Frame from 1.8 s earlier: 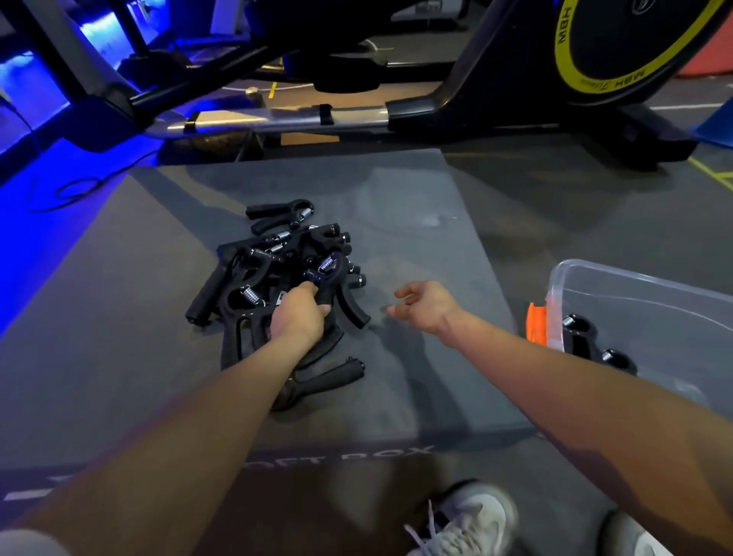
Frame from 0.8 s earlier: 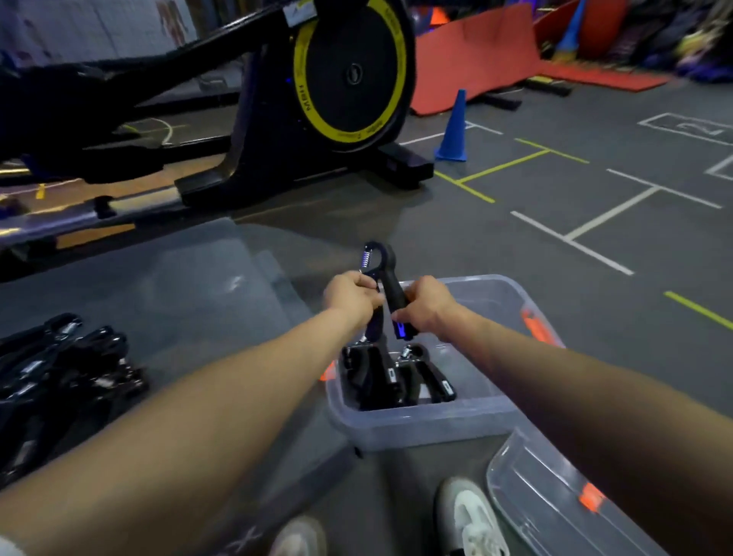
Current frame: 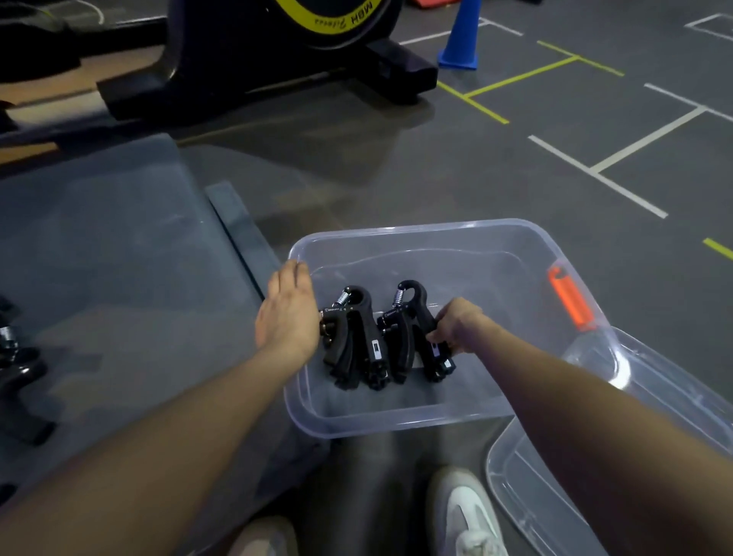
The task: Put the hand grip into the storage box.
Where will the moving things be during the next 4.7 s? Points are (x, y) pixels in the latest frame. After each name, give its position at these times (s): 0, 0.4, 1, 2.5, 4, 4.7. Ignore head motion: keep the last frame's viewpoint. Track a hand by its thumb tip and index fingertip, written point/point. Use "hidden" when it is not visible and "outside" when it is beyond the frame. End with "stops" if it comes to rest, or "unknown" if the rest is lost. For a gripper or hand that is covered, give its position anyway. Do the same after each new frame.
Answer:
black hand grip: (416, 329) (415, 333) (407, 341) stops
black hand grip: hidden hidden hidden (0, 532) (237, 291) (274, 259)
left hand: (307, 303)/(296, 252) (303, 302)/(294, 251) (271, 297)/(257, 269) outside (208, 240)/(220, 273) (269, 282)/(275, 256)
right hand: (431, 338)/(434, 327) (437, 335)/(434, 330) (352, 281)/(356, 266) (50, 460)/(79, 421) (239, 309)/(240, 267) (306, 300)/(303, 271)

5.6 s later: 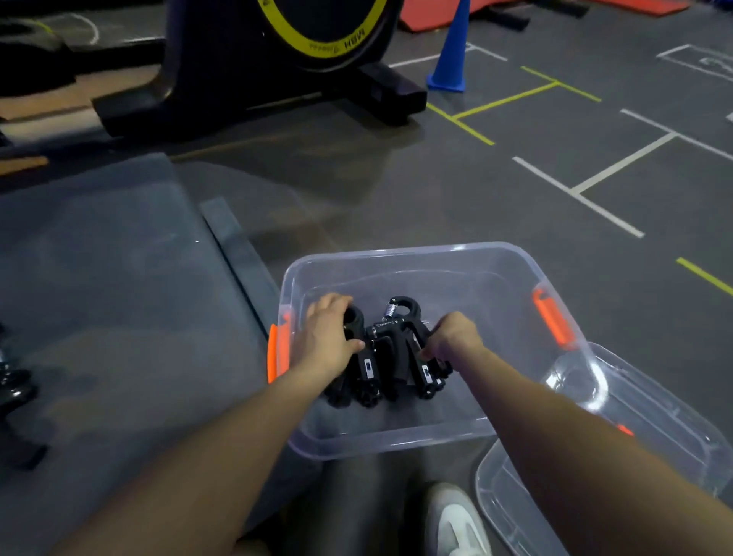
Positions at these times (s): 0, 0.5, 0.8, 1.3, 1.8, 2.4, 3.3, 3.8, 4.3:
black hand grip: outside outside outside outside outside outside (219, 303) (354, 314) (403, 334)
left hand: (362, 338)/(349, 291) (352, 307)/(338, 248) (349, 307)/(337, 249) (286, 288)/(289, 256) outside outside (202, 349)/(199, 317) (336, 332)/(333, 338) (373, 345)/(364, 324)
right hand: (419, 359)/(429, 351) (413, 356)/(425, 348) (419, 342)/(418, 333) (359, 296)/(363, 282) (82, 357)/(89, 339) (40, 417)/(32, 412) (218, 289)/(207, 290) (360, 293)/(360, 297) (420, 333)/(428, 334)

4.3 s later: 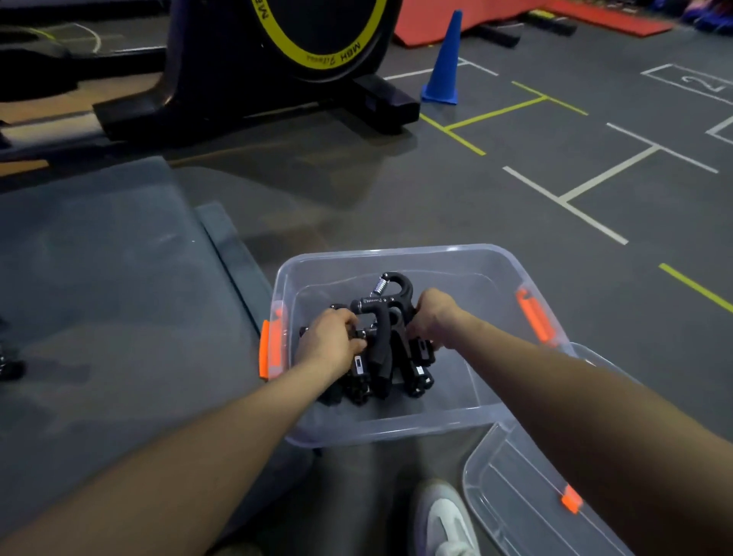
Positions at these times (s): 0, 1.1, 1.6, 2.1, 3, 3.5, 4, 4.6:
black hand grip: (392, 330) (396, 350) stops
black hand grip: outside outside outside outside outside (337, 239) (420, 276) (452, 261)
left hand: (362, 341)/(355, 321) (297, 324)/(293, 294) outside outside outside (320, 283)/(328, 270) (421, 311)/(420, 295) (451, 293)/(446, 277)
right hand: (408, 330)/(415, 330) (350, 308)/(352, 289) (42, 349)/(64, 321) outside outside/(2, 386) (343, 253)/(335, 253) (419, 275)/(437, 282) (466, 301)/(473, 300)

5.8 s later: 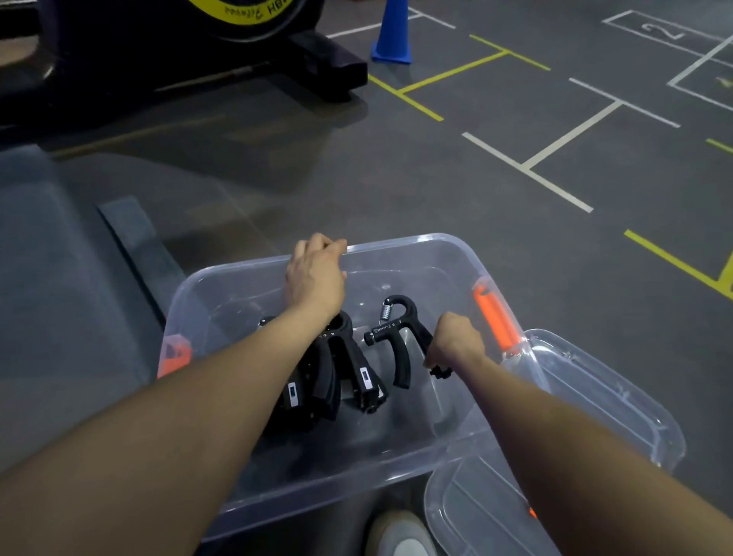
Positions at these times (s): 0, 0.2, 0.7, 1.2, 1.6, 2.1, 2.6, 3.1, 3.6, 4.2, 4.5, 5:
black hand grip: (403, 338) (400, 340) (406, 361) (407, 372) stops
black hand grip: hidden hidden hidden hidden hidden hidden outside outside outside outside (176, 300) (396, 312)
clear storage box with orange latches: (347, 378) (351, 379) (365, 389) (368, 392) (365, 385) stops
left hand: (338, 265)/(342, 233) (336, 257)/(342, 238) (353, 257)/(357, 244) (355, 262)/(361, 246) (359, 273)/(353, 245) (30, 302)/(0, 257) outside outside outside outside (148, 391)/(145, 351) (331, 322)/(318, 288)
right hand: (433, 365)/(438, 355) (424, 373)/(427, 369) (436, 379)/(435, 378) (430, 377)/(430, 357) (411, 347)/(419, 329) (116, 273)/(158, 240) outside outside outside outside (175, 305)/(171, 292) (403, 318)/(408, 304)

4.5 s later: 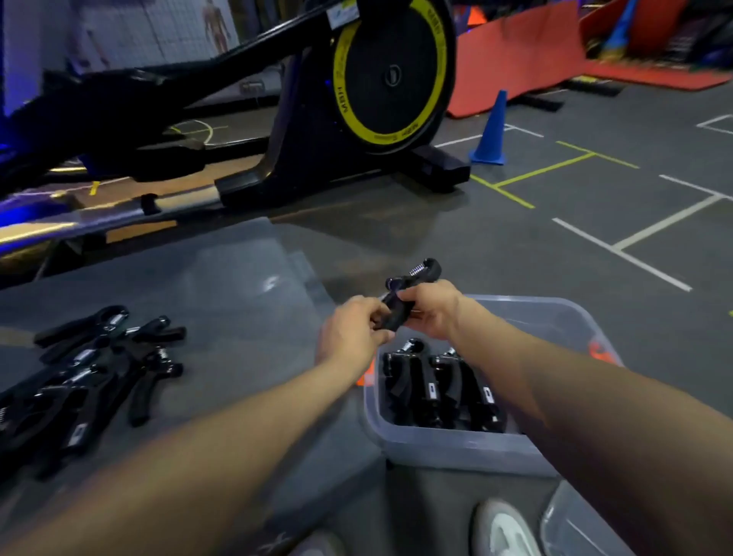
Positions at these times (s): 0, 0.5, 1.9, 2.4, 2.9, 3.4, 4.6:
black hand grip: (405, 293) (518, 325) (520, 390) (519, 389) (518, 396) stops
left hand: (394, 334)/(392, 315) (472, 328)/(461, 308) (480, 321)/(483, 285) (479, 321)/(483, 285) (480, 324)/(483, 287) (414, 297)/(406, 269) (157, 341)/(153, 358)
right hand: (399, 298)/(394, 293) (521, 332)/(527, 320) (529, 393)/(525, 392) (536, 386)/(528, 379) (537, 377)/(531, 369) (461, 301)/(463, 288) (216, 357)/(227, 346)

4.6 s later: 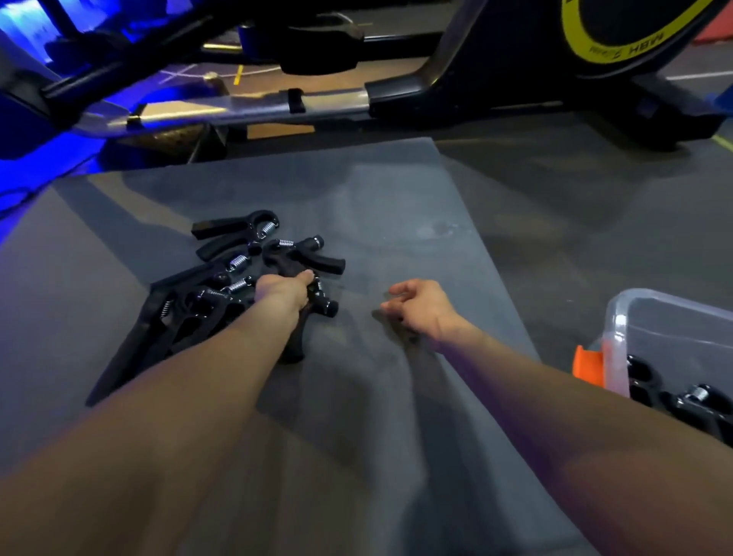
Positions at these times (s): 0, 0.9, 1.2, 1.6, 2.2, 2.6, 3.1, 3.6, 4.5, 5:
black hand grip: (293, 261) outside outside outside outside outside outside outside outside outside
left hand: (314, 268)/(306, 286) outside outside outside outside outside outside outside outside outside
right hand: (377, 307)/(386, 295) outside outside outside outside outside outside outside outside outside

